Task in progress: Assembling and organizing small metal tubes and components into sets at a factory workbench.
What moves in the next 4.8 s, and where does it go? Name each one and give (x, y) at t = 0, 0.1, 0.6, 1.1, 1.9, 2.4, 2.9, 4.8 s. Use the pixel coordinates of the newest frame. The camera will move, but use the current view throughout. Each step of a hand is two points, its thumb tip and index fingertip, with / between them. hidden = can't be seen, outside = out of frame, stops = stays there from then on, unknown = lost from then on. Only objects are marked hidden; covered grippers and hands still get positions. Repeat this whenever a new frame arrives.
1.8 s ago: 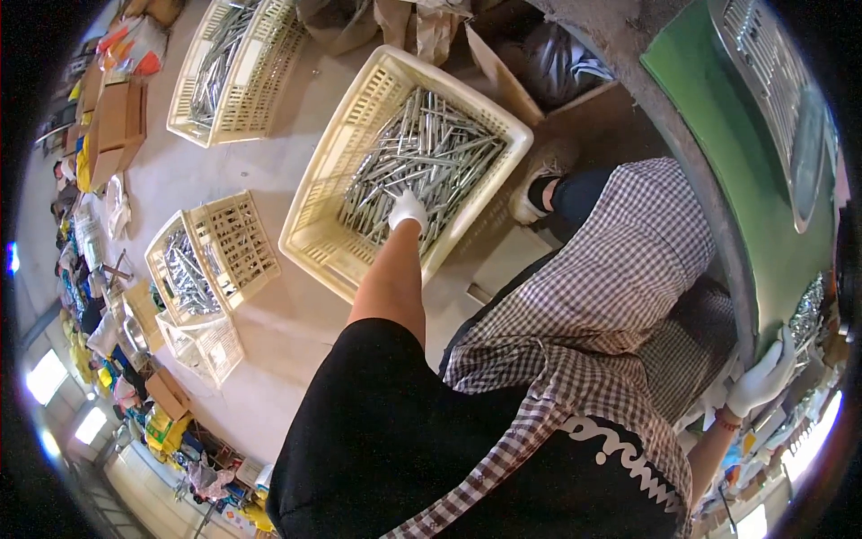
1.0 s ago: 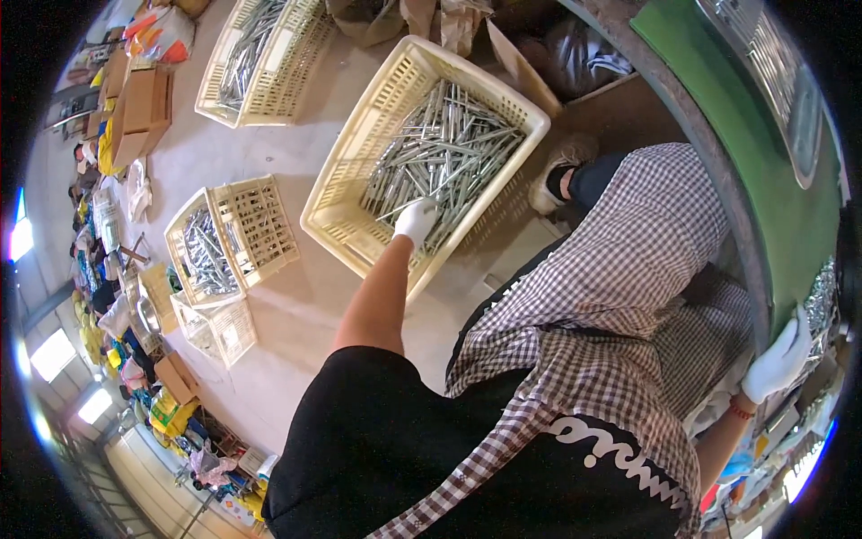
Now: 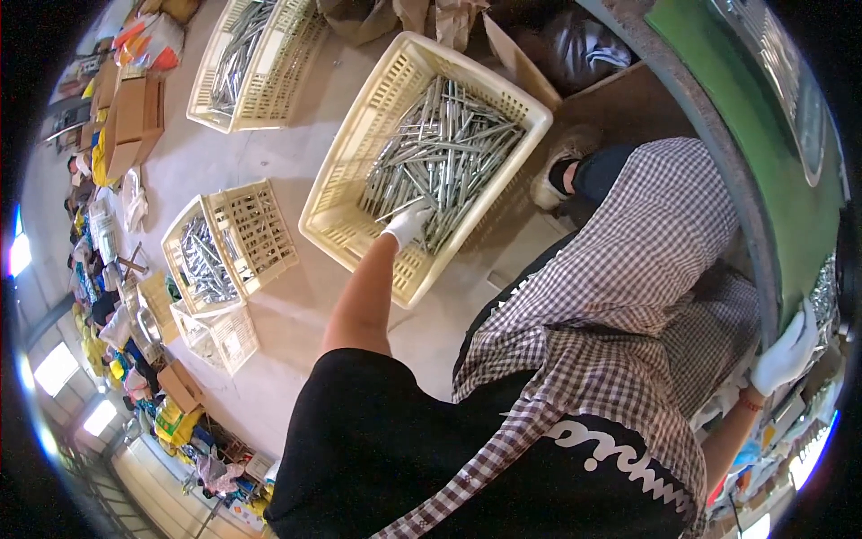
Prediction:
left hand: (435, 239)/(444, 221) (418, 225)/(415, 208) (423, 229)/(423, 224) (439, 216)/(437, 216) (422, 205)/(419, 200) (373, 195)/(374, 191) (490, 110)/(482, 93) (694, 448)/(714, 428)
right hand: (803, 315)/(809, 303) (804, 317)/(811, 303) (809, 314)/(815, 300) (809, 306)/(814, 293) (783, 355)/(787, 351) (746, 433)/(745, 430) (677, 496)/(677, 490) (712, 442)/(718, 435)

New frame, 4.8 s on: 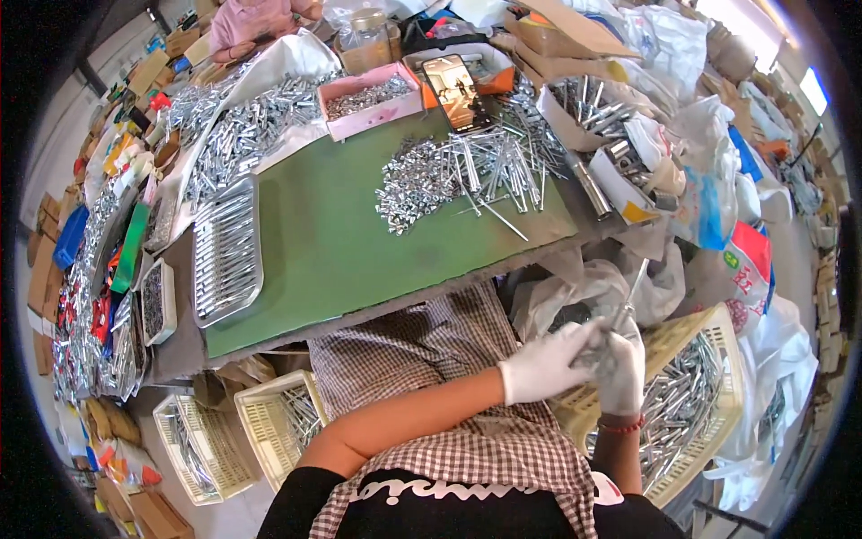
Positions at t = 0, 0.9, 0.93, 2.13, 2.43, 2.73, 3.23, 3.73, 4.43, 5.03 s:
bundle of silver metal tubes: (609, 330) (517, 364) (508, 364) (516, 372) (513, 376) (508, 375) (505, 370) (497, 366) stops
small handful of silver metal tubes: hidden hidden hidden hidden hidden (710, 362) (543, 342) (530, 328) hidden hidden
left hand: (596, 371)/(601, 328) (518, 359)/(526, 352) (517, 361)/(525, 355) (534, 374)/(549, 370) (532, 380)/(545, 377) (529, 377)/(542, 375) (522, 365)/(531, 344) (501, 340)/(518, 331) (502, 354)/(520, 338) (502, 350)/(516, 340)
right hand: (615, 334)/(609, 324) (699, 362)/(714, 352) (697, 361)/(711, 348) (659, 391)/(675, 397) (659, 387)/(667, 392) (703, 380)/(704, 381) (531, 338)/(539, 336) (526, 347)/(538, 312) (622, 434)/(643, 414) (617, 445)/(640, 423)

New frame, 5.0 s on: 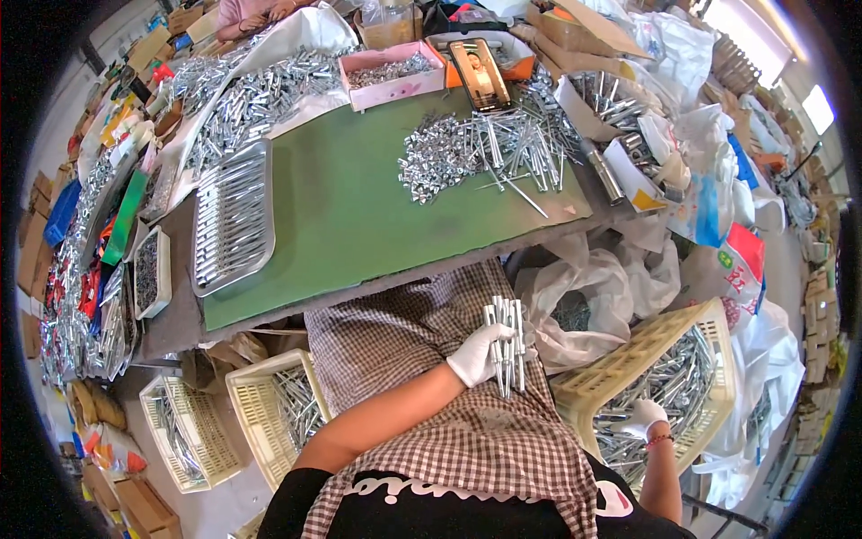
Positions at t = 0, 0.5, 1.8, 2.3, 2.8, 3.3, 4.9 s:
bundle of silver metal tubes: (506, 344) (507, 345) (514, 343) (513, 344) (482, 358) (428, 346) (269, 256)
small handful of silver metal tubes: hidden hidden hidden (725, 325) (481, 300) hidden hidden
left hand: (509, 330)/(522, 320) (509, 332)/(526, 325) (518, 327)/(532, 323) (521, 328)/(536, 323) (476, 343)/(496, 326) (405, 340)/(435, 302) (294, 259)/(266, 239)
right hand: (614, 431)/(635, 410) (634, 391)/(636, 384) (641, 391)/(649, 388) (724, 331)/(728, 323) (466, 300)/(467, 280) (416, 278)/(416, 248) (211, 215)/(192, 187)

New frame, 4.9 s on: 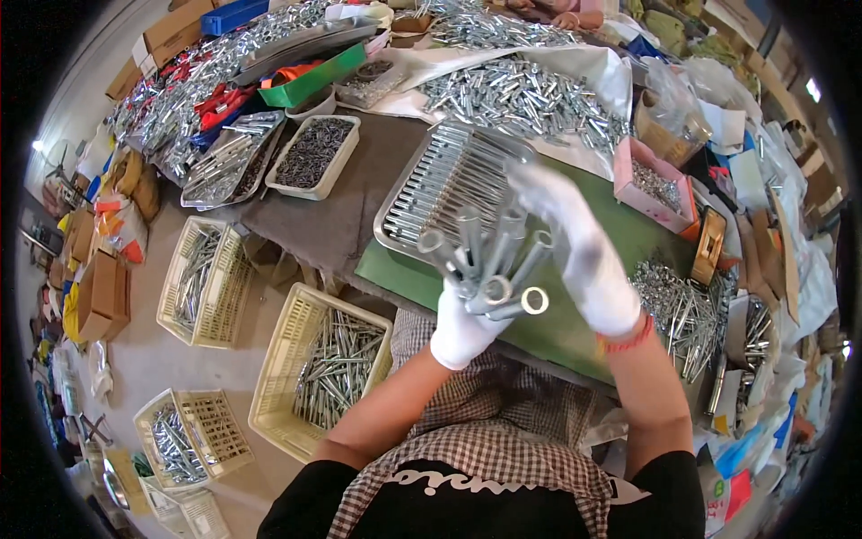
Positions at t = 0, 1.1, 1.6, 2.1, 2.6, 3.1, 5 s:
bundle of silver metal tubes: (488, 267) (494, 297) (509, 310) (459, 324) (463, 319) (422, 303) (462, 311)
thin metal rod with thick end: hidden (589, 158) (589, 206) (514, 242) hidden hidden hidden
left hand: (511, 292)/(496, 251) (464, 271)/(483, 249) (500, 292)/(496, 278) (449, 270)/(475, 272) (447, 270)/(479, 274) (464, 291)/(452, 278) (470, 282)/(479, 273)
right hand: (537, 237)/(524, 178) (598, 158)/(607, 71) (587, 225)/(599, 144) (522, 256)/(507, 206) (528, 134)/(526, 130) (455, 136)/(460, 132) (463, 133)/(464, 129)

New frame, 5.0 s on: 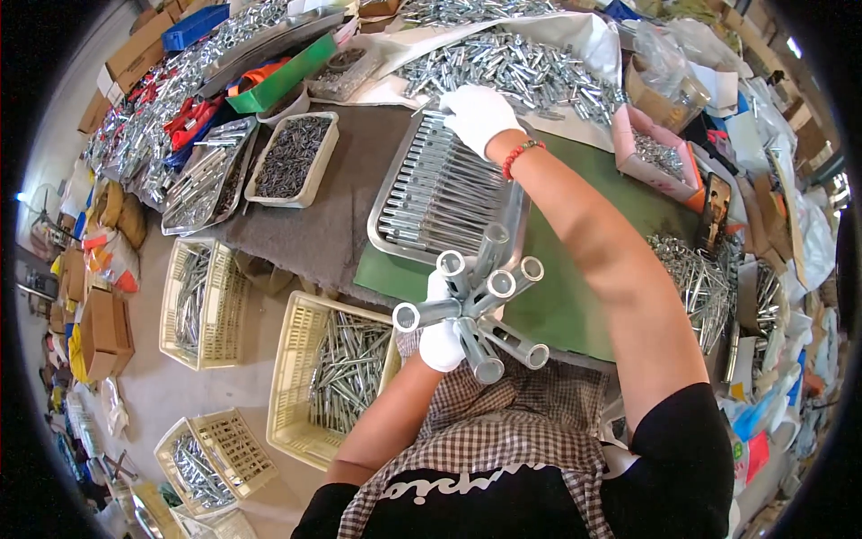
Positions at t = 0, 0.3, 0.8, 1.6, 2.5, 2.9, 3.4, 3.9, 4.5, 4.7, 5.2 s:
bundle of silver metal tubes: (471, 307) (481, 300) (495, 297) (509, 302) (487, 295) (479, 294) (486, 303) (435, 339) (416, 316) (408, 318) (368, 312)
thin metal rod with thick end: (455, 116) (455, 104) (504, 189) hidden hidden hidden hidden hidden hidden hidden hidden
thin metal rod with thick end: hidden hidden hidden hidden (487, 97) (530, 231) (500, 281) hidden hidden hidden hidden
thin metal rod with thick end: hidden hidden hidden hidden hidden hidden hidden hidden (432, 207) (538, 224) (454, 347)
left hand: (476, 277)/(484, 265) (459, 269)/(485, 262) (491, 281)/(501, 262) (508, 315)/(491, 264) (486, 276)/(490, 259) (498, 281)/(496, 258) (484, 287)/(494, 262) (443, 326)/(445, 313) (433, 317)/(427, 310) (439, 318)/(423, 311) (396, 321)/(391, 294)
right hand: (448, 116)/(449, 111) (453, 102)/(450, 88) (516, 217)/(497, 167) (489, 146)/(471, 132) (484, 86)/(479, 51) (534, 251)/(532, 171) (526, 291)/(485, 249) (415, 244)/(421, 224) (425, 227)/(423, 202) (540, 223)/(520, 163) (459, 364)/(453, 345)

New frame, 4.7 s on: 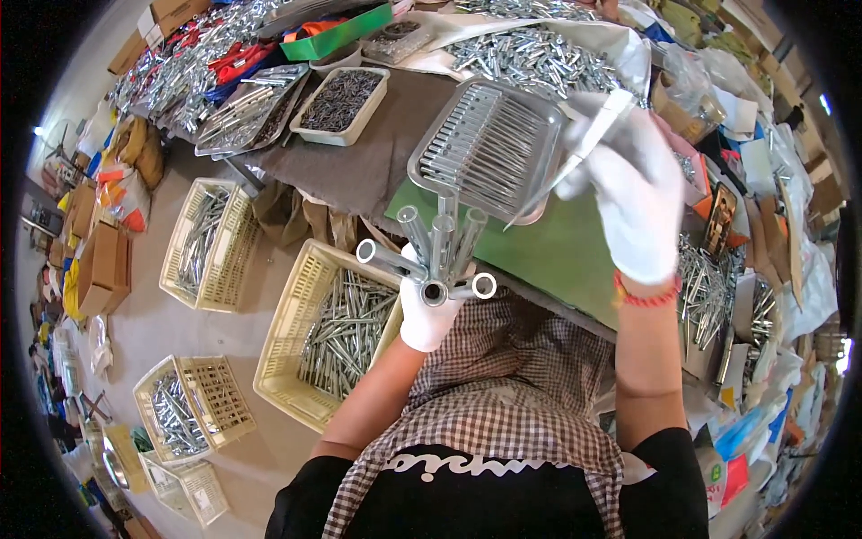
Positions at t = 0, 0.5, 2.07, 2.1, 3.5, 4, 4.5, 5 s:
bundle of silver metal tubes: (431, 259) (392, 249) (395, 271) (401, 273) (504, 314) (442, 290) (463, 271) (475, 272)
thin metal rod with thick end: (574, 158) (494, 248) hidden hidden hidden hidden hidden hidden
thin metal rod with thick end: hidden hidden hidden hidden hidden (451, 171) (612, 182) (585, 263)
left hand: (460, 264)/(448, 252) (418, 261)/(416, 237) (424, 281)/(412, 269) (429, 283)/(416, 270) (492, 303)/(501, 278) (469, 308)/(454, 278) (488, 303)/(463, 260) (485, 297)/(476, 266)
right hand: (576, 154)/(562, 110) (495, 268)/(494, 245) (457, 174)/(456, 171) (459, 173)/(457, 169) (495, 248)/(471, 217) (459, 174)/(458, 172) (624, 180)/(616, 126) (567, 287)/(569, 237)

